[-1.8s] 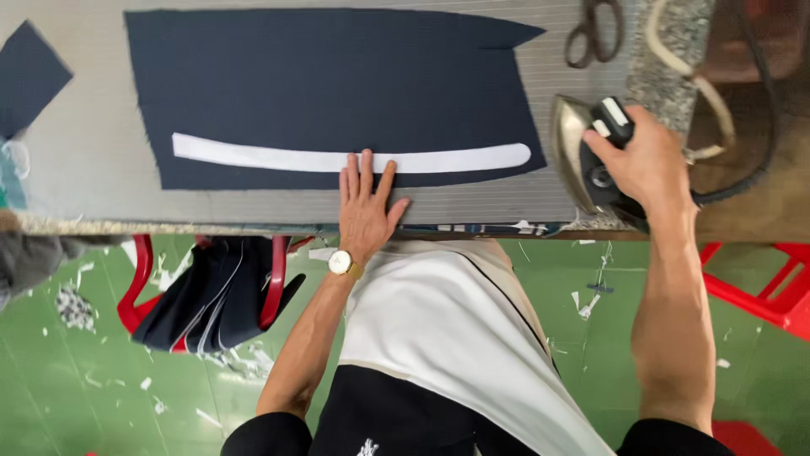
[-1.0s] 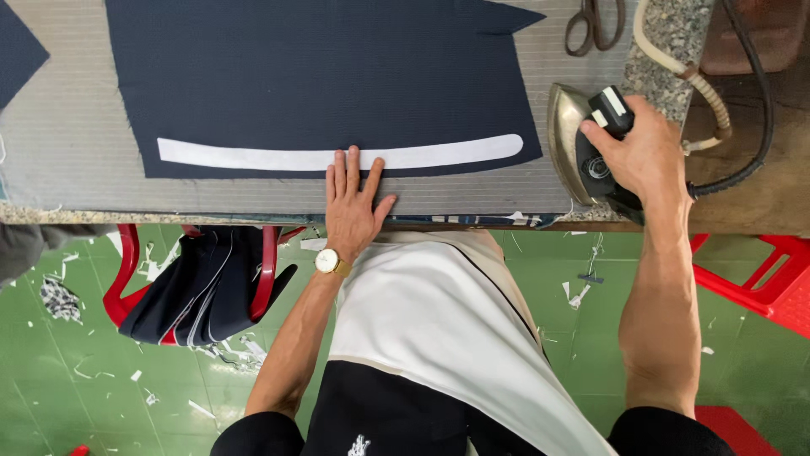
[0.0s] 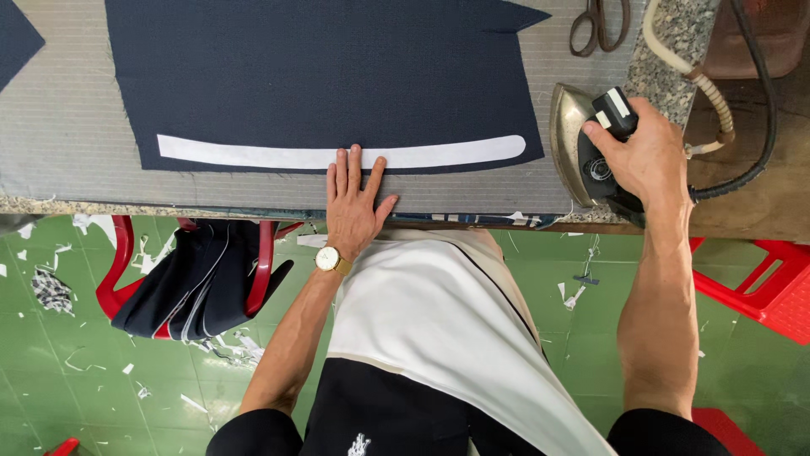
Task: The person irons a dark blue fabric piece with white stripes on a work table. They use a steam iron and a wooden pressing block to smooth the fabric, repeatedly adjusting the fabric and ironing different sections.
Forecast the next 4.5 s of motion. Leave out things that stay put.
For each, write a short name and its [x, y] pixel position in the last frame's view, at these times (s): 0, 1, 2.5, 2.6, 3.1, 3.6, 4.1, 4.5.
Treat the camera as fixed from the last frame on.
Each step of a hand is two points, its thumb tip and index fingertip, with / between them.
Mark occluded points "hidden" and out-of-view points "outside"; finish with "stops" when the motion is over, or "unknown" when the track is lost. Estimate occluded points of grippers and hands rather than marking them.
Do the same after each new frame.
steam iron: [595, 151] [595, 149] [511, 159] [493, 158] [540, 145] [490, 140] [431, 142] [517, 137]
left hand: [397, 195]/[382, 157] [396, 195]/[380, 157] [397, 193]/[382, 157] [397, 193]/[382, 157] [397, 191]/[380, 156] [388, 193]/[373, 157] [337, 186]/[312, 150] [335, 186]/[312, 150]
right hand: [589, 124]/[617, 114] [591, 128]/[614, 124] [470, 184]/[495, 156] [441, 187]/[471, 163] [500, 167]/[532, 154] [446, 177]/[471, 159] [378, 181]/[403, 161] [470, 179]/[492, 156]

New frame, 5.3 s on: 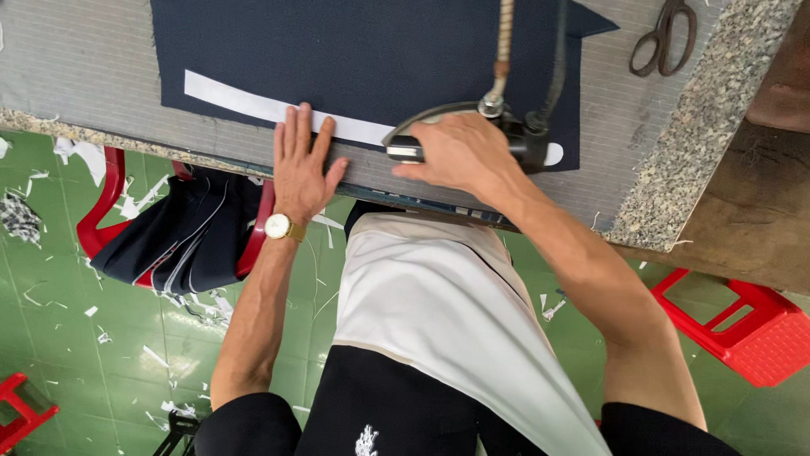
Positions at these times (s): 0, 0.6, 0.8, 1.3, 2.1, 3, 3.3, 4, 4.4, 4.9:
steam iron: [464, 137] [520, 146] [577, 152] [577, 151] [377, 125] [400, 127] [489, 136] [491, 141] [344, 117] [304, 106]
left hand: [350, 157]/[332, 117] [332, 151]/[321, 114] [336, 151]/[324, 115] [334, 150]/[322, 112] [288, 145]/[265, 105] [282, 146]/[269, 108] [284, 147]/[269, 108] [277, 146]/[262, 106] [261, 145]/[241, 102] [230, 127]/[204, 92]
right hand: [391, 169]/[421, 147] [460, 176]/[488, 155] [529, 183]/[554, 170] [528, 177]/[553, 168] [319, 151]/[352, 135] [337, 147]/[366, 135] [435, 172]/[464, 156] [446, 164]/[474, 149] [282, 143]/[316, 128] [244, 130]/[279, 115]

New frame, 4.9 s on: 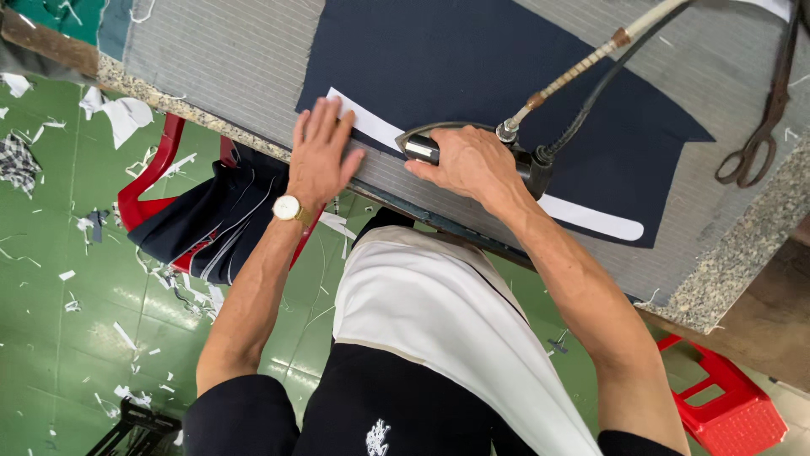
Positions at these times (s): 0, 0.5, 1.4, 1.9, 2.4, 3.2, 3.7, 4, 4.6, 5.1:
steam iron: [473, 155] [430, 137] [399, 119] [366, 101] [343, 85] [540, 189] [703, 244] [704, 246] [551, 206] [498, 189]
left hand: [365, 148]/[353, 112] [333, 100]/[322, 103] [327, 98]/[318, 109] [232, 67]/[220, 60] [213, 59]/[199, 44] [415, 141]/[403, 138] [428, 135]/[415, 135] [424, 141]/[413, 138] [412, 117]/[401, 114] outside
right hand: [415, 165]/[439, 154] [365, 145]/[389, 132] [338, 126]/[360, 119] [301, 105]/[320, 93] [265, 103]/[305, 71] [476, 184]/[490, 182] [657, 247]/[672, 242] [648, 253]/[672, 249] [474, 211]/[496, 191] [426, 189]/[451, 168]

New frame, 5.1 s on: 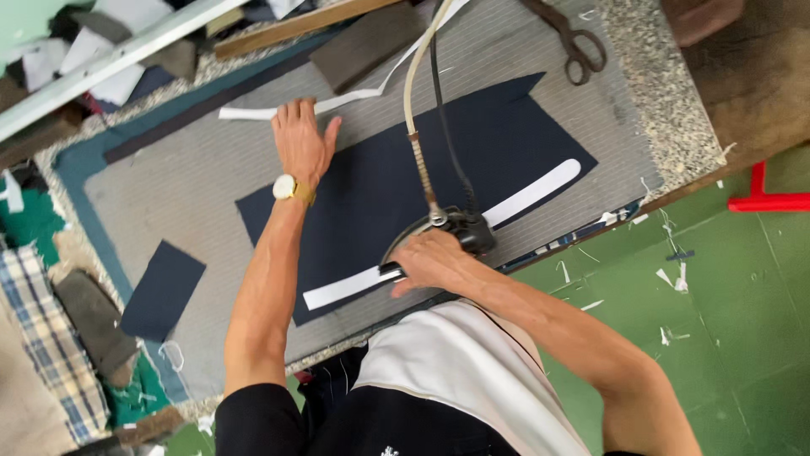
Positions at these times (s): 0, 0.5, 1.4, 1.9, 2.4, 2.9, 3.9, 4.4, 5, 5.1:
steam iron: [437, 247] [597, 167] [532, 201] [423, 245] [558, 185] [598, 149] [544, 180] [422, 255] [556, 183] [574, 169]
wooden pressing block: [367, 46] [374, 35] [373, 176] [375, 171] [367, 177] stops
left hand: [340, 123]/[316, 105] [368, 75]/[341, 24] [366, 209]/[349, 165] [367, 194]/[349, 173] [365, 194]/[350, 177] [588, 246]/[584, 229] [368, 274]/[365, 269] [348, 208]/[333, 192] [358, 192]/[340, 180] [357, 191]/[342, 180]
right hand: [394, 297]/[398, 265] [554, 209]/[570, 189] [482, 252]/[497, 225] [382, 293]/[399, 270] [512, 226]/[523, 214] [550, 185]/[560, 168] [503, 231]/[496, 202] [381, 306]/[399, 281] [512, 217]/[528, 208] [528, 204]/[538, 187]

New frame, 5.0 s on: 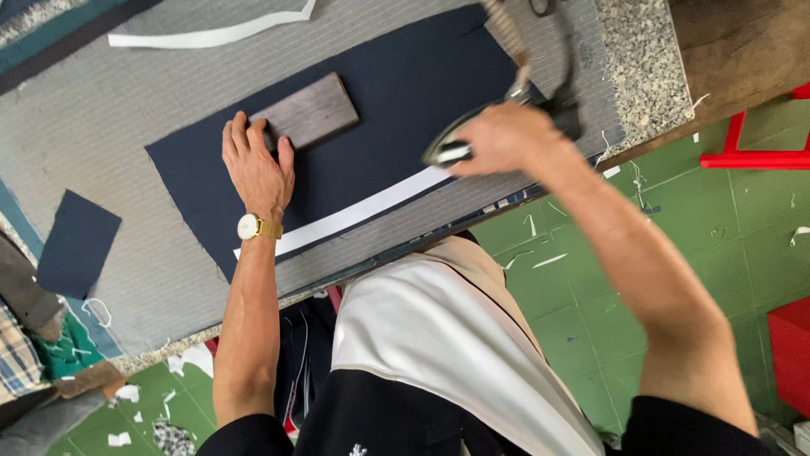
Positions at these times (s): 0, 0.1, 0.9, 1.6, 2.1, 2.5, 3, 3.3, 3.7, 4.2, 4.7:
steam iron: [500, 133] [522, 117] [433, 162] [280, 227] [390, 194] [538, 103] [513, 122] [388, 192] [266, 239] [221, 256] [350, 209]
left hand: [285, 137]/[262, 123] [282, 136]/[263, 123] [274, 146]/[259, 123] [175, 212]/[187, 204] [299, 229]/[296, 220] [358, 227]/[357, 215] [358, 238]/[349, 221] [323, 252]/[311, 236] [207, 291]/[195, 280] [125, 291]/[114, 285] [287, 166]/[240, 120]
right hand: [448, 172]/[470, 161] [467, 157]/[483, 137] [391, 210]/[403, 179] [240, 295]/[250, 255] [347, 247]/[358, 226] [498, 144]/[509, 121] [478, 158]/[492, 129] [350, 235]/[362, 201] [225, 284]/[240, 260] [177, 310]/[198, 281] [307, 261]/[307, 231]

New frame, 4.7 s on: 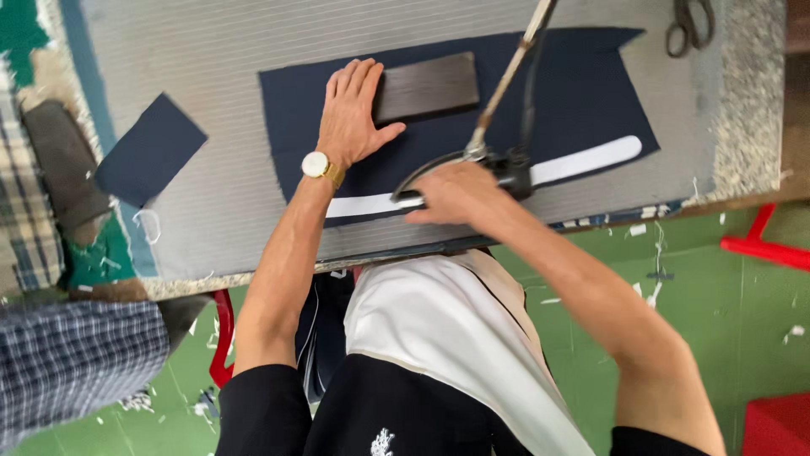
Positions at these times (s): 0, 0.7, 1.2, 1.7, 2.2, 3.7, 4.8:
steam iron: [462, 181] [598, 151] [487, 181] [458, 192] [668, 142] [609, 154] [512, 178]
wooden pressing block: [418, 89] [426, 193] [320, 205] [310, 203] stops
left hand: [403, 125]/[380, 66] [429, 215]/[421, 168] [316, 233]/[304, 181] [313, 233]/[295, 183] [315, 232]/[301, 183] [306, 228]/[299, 183] [308, 229]/[293, 182]
right hand: [407, 220]/[408, 193] [544, 175]/[563, 159] [427, 223]/[437, 202] [403, 235]/[416, 213] [610, 175]/[623, 155] [609, 183]/[595, 141] [450, 233]/[467, 199]

